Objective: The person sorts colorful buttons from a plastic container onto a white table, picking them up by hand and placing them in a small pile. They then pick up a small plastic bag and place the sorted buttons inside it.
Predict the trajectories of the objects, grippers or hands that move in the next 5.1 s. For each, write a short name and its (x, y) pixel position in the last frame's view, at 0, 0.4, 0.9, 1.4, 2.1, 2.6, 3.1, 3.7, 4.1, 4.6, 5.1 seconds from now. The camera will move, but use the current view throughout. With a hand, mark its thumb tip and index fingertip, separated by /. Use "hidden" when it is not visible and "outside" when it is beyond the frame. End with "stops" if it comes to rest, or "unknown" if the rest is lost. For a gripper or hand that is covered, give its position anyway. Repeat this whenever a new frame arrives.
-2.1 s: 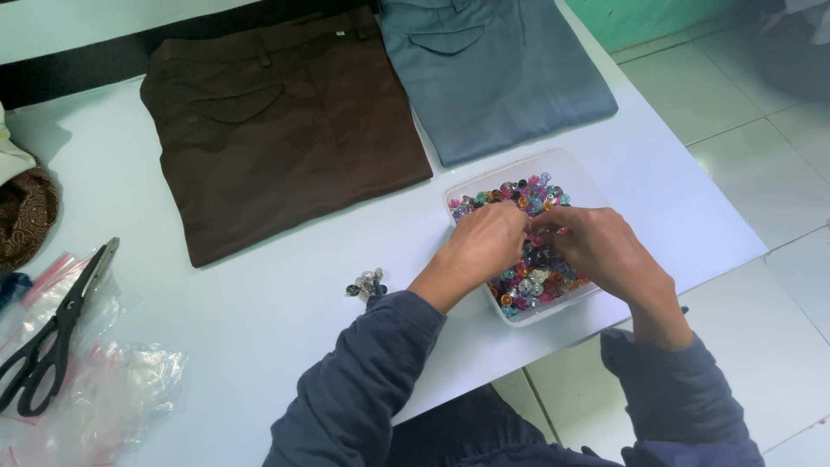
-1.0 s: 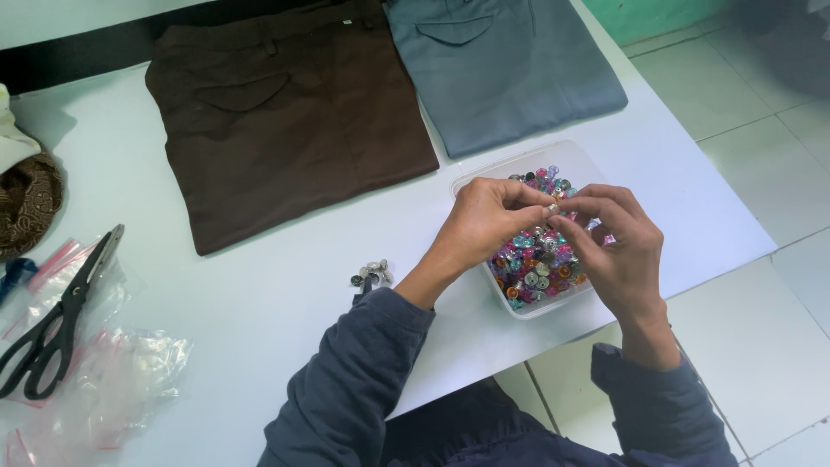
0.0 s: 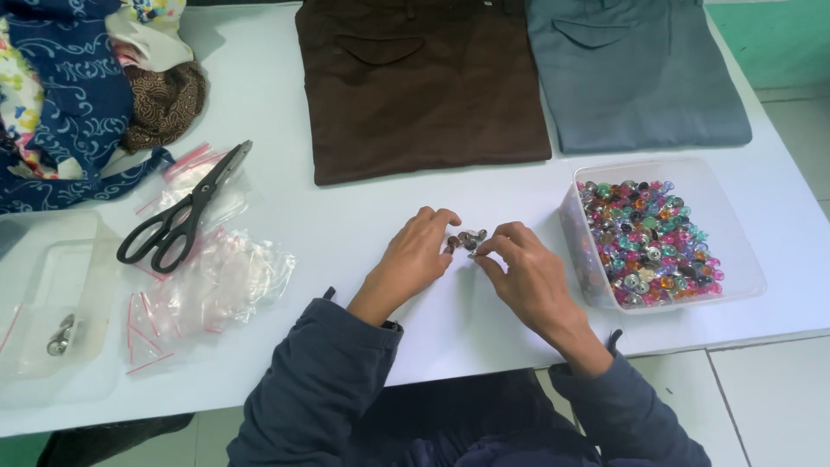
silver button: hidden hidden hidden hidden (653, 203) (572, 218) (464, 250) hidden hidden hidden hidden
left hand: (443, 259)/(452, 225) (448, 260)/(459, 227) (535, 229)/(544, 205) (623, 217)/(623, 211) (643, 202)/(638, 204) (562, 220)/(553, 222) (452, 256)/(451, 253) (480, 243)/(477, 236) (628, 267)/(623, 254) (602, 227)/(612, 213) (609, 248)/(607, 241)
right hand: (485, 258)/(483, 253) (478, 255)/(478, 249) (566, 255)/(569, 246) (654, 223)/(647, 216) (660, 201)/(664, 204) (578, 226)/(585, 217) (476, 253)/(471, 246) (498, 254)/(497, 249) (650, 268)/(644, 249) (657, 244)/(651, 224) (636, 251)/(643, 243)

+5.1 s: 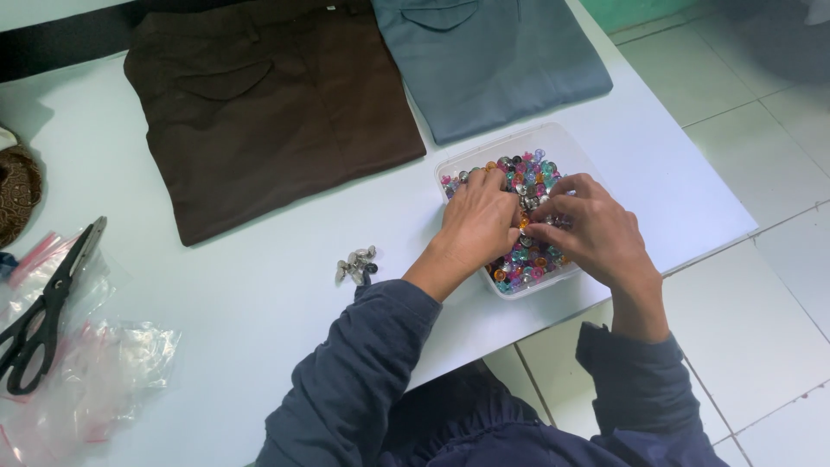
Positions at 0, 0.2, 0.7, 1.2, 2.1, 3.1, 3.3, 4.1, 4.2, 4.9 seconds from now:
small clear zip bag with red seal: hidden hidden hidden hidden hidden hidden hidden (39, 454) outside (229, 329)
left hand: (512, 231)/(509, 225) (510, 232)/(505, 229) (511, 234)/(510, 229) (516, 235)/(517, 232) (329, 306)/(337, 258) (259, 332)/(252, 304) (124, 403)/(119, 385) outside outside (227, 335)/(234, 340)
right hand: (531, 231)/(537, 220) (528, 236)/(533, 226) (527, 242)/(529, 228) (533, 239)/(534, 230) (387, 275)/(379, 272) (290, 316)/(286, 308) (209, 365)/(203, 358) (67, 410)/(47, 418) (45, 414)/(24, 419) (285, 312)/(267, 290)

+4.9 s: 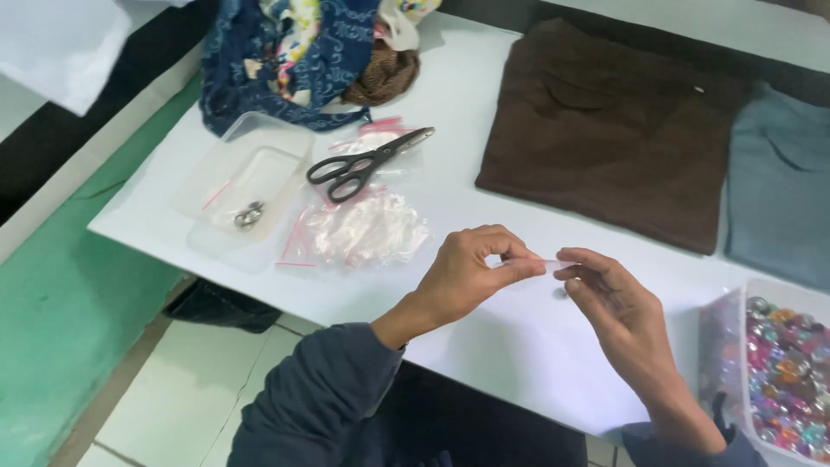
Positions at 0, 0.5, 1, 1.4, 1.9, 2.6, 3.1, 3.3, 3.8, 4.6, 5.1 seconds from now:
small clear zip bag with red seal: (545, 266) (619, 297) (616, 288) (609, 290) (603, 275) (585, 269) (584, 285) (586, 269) (574, 279) (595, 278) (584, 250)
left hand: (542, 269)/(539, 275) (623, 305)/(601, 300) (625, 296)/(605, 286) (603, 325)/(633, 278) (599, 306)/(618, 250) (582, 302)/(594, 251) (581, 318)/(590, 274) (586, 301)/(593, 255) (576, 311)/(580, 270) (605, 311)/(611, 263) (594, 278)/(590, 232)
right hand: (572, 284)/(563, 259) (642, 317)/(646, 301) (604, 303)/(606, 302) (610, 318)/(610, 318) (639, 305)/(626, 303) (572, 308)/(578, 304) (609, 289)/(611, 276) (624, 283)/(623, 272) (581, 301)/(585, 293) (639, 280)/(642, 268) (588, 286)/(597, 277)

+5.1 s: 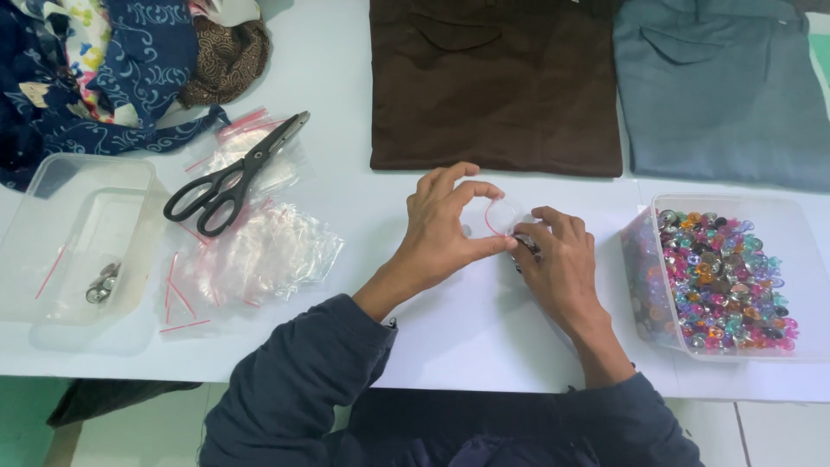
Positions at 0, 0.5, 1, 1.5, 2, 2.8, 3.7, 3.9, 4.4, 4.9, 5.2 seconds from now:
small clear zip bag with red seal: (497, 218) (507, 243) (504, 226) (513, 248) (507, 226) (512, 224) (517, 242) (506, 224) (496, 211) (511, 247) (501, 218)
bunch of silver buttons: (524, 250) (524, 250) (524, 250) (524, 250) (524, 250) (524, 250) (524, 250) (524, 250) (524, 250) (490, 252) (491, 229)
left hand: (513, 245)/(499, 196) (518, 276)/(506, 226) (519, 257)/(510, 202) (523, 280)/(517, 230) (522, 253)/(514, 203) (531, 250)/(519, 194) (532, 267)/(524, 221) (523, 246)/(510, 200) (515, 232)/(498, 191) (518, 272)/(513, 236) (515, 238)/(504, 201)
right hand: (514, 245)/(520, 233) (532, 242)/(528, 233) (519, 256)/(525, 245) (548, 234)/(549, 229) (550, 243)/(553, 239) (555, 253)/(557, 242) (555, 236)/(552, 225) (552, 241)/(553, 233) (538, 251)/(544, 250) (551, 240)/(555, 232) (560, 241)/(560, 232)

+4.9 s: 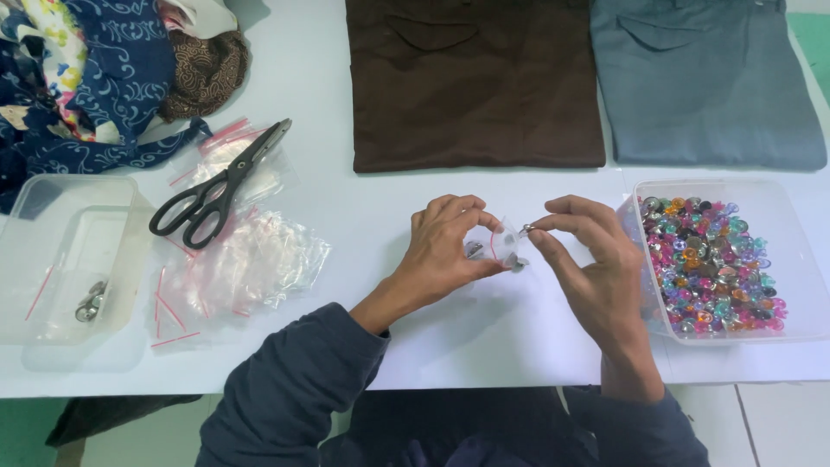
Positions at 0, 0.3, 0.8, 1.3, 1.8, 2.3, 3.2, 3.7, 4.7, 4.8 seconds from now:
small clear zip bag with red seal: (497, 243) (483, 214) (487, 233) (488, 222) (490, 238) (488, 238) (470, 223) (490, 233) (508, 230) (508, 234)
bunch of silver buttons: (475, 249) (473, 226) (469, 241) (477, 241) (470, 245) (474, 243) (472, 250) (484, 240) (495, 241) (504, 247)
left hand: (505, 268)/(498, 232) (499, 234)/(485, 198) (495, 252)/(487, 228) (499, 239)/(487, 211) (499, 260)/(491, 235) (497, 253)/(491, 229) (495, 236)/(490, 198) (493, 244)/(518, 201) (515, 255)/(502, 173) (501, 237)/(494, 179)
right hand: (533, 233)/(537, 226) (543, 234)/(543, 225) (542, 261)/(544, 255) (537, 228)/(536, 219) (524, 242)/(524, 234) (513, 231)/(512, 217) (541, 234)/(531, 220) (522, 257)/(512, 248) (531, 235)/(531, 227) (526, 236)/(522, 228)

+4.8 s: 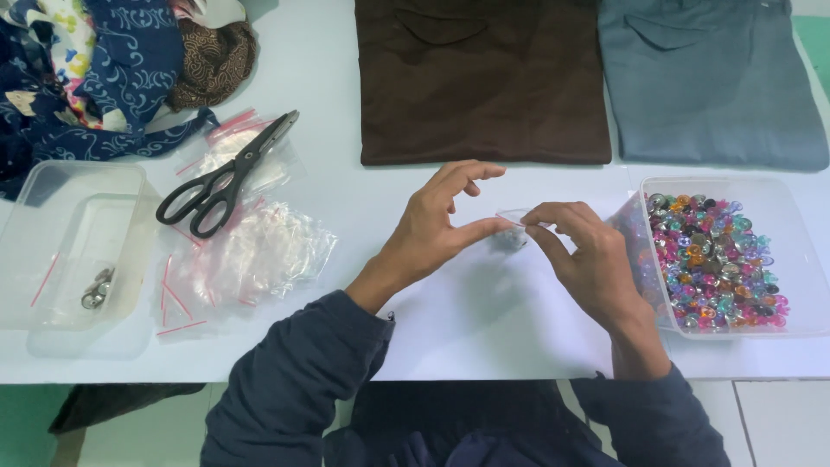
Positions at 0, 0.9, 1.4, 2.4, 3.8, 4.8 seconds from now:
small clear zip bag with red seal: (514, 228) (512, 223) (512, 225) (526, 222) (526, 218) (533, 220)
bunch of silver buttons: (511, 240) (497, 249) (501, 236) (516, 246) stops
left hand: (509, 230)/(502, 172) (503, 239)/(502, 236) (501, 248)/(508, 207) (511, 236)/(511, 234) stops
right hand: (532, 231)/(528, 222) (509, 258)/(512, 242) (508, 254)/(515, 243) (529, 231)/(524, 237) (526, 231)/(521, 241) (522, 235)/(521, 230)

